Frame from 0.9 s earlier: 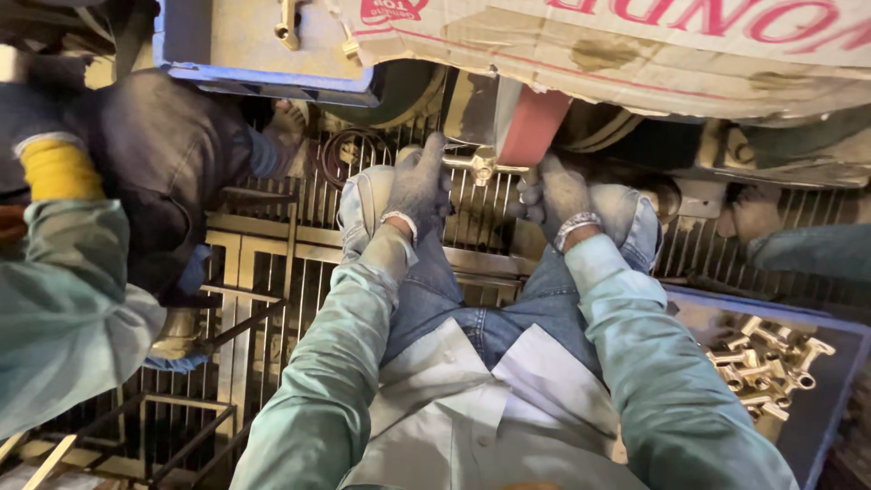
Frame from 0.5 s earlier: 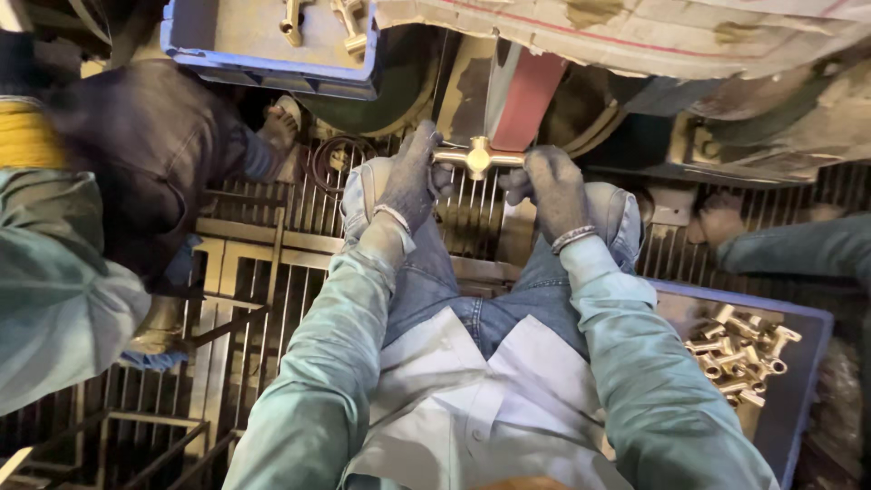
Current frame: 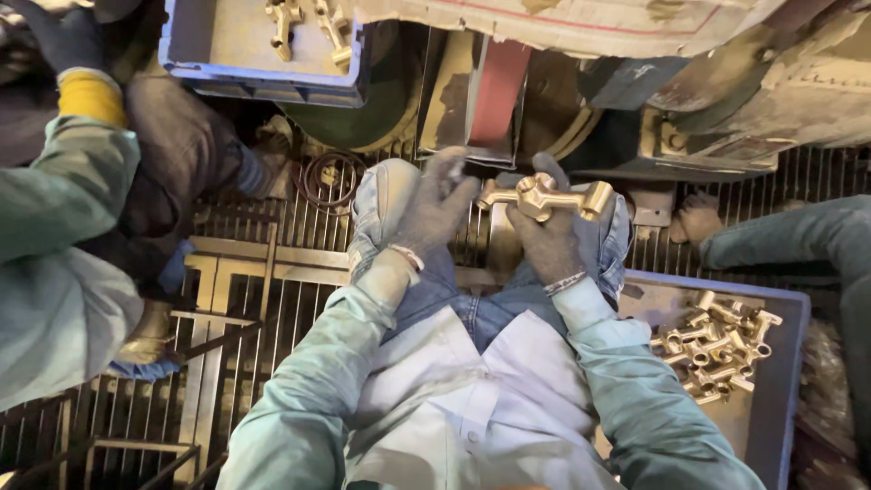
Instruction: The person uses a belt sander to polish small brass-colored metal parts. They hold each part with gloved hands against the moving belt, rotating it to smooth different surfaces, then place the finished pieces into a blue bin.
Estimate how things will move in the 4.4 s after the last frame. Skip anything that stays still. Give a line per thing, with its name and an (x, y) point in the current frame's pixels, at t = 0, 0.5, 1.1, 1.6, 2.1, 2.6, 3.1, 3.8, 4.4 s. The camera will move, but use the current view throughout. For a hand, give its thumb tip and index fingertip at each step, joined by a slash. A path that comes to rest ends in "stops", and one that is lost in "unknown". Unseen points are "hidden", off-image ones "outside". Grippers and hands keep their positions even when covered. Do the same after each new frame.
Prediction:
brass cross-shaped tap body: (540, 199) (506, 188) (505, 186) (499, 173) (503, 182) (510, 167) (503, 218) (485, 178) (482, 175)
left hand: (476, 180)/(470, 151) (477, 166)/(484, 181) (493, 192)/(493, 176) (489, 172)/(487, 178) (492, 179)/(489, 181) (495, 173)/(490, 176) (468, 165)/(473, 184) (448, 145)/(454, 162) (442, 147)/(449, 165)
right hand: (508, 210)/(539, 163) (491, 212)/(510, 165) (500, 203)/(506, 171) (501, 174)/(499, 152) (514, 178)/(508, 174) (518, 152)/(502, 184) (509, 199)/(489, 205) (514, 167)/(514, 174) (508, 156)/(508, 165)

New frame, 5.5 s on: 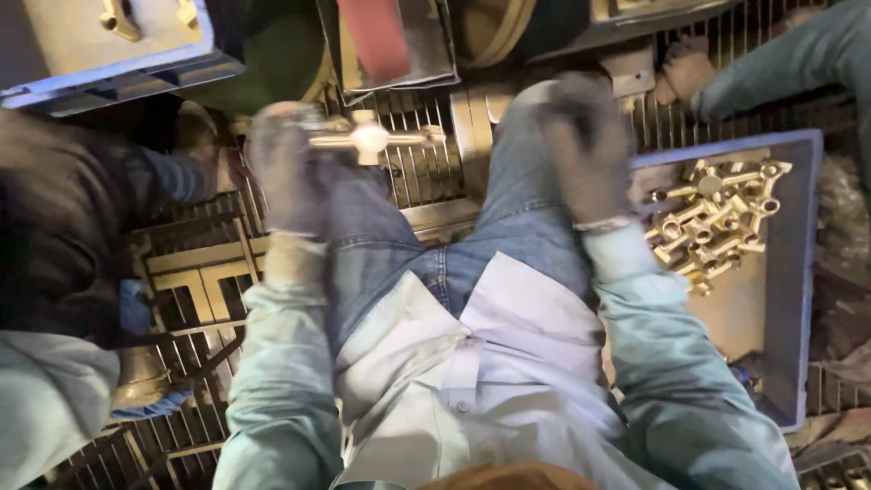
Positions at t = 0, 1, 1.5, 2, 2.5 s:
brass cross-shaped tap body: hidden hidden (714, 173) (460, 159) (409, 95)
left hand: (294, 122)/(296, 109) (390, 121)/(395, 121) (382, 110)/(393, 127) (401, 122)/(407, 138) (342, 84)/(371, 102)
right hand: (559, 125)/(569, 95) (700, 140)/(731, 144) (749, 153)/(730, 139) (448, 161)/(455, 119) (486, 82)/(469, 83)

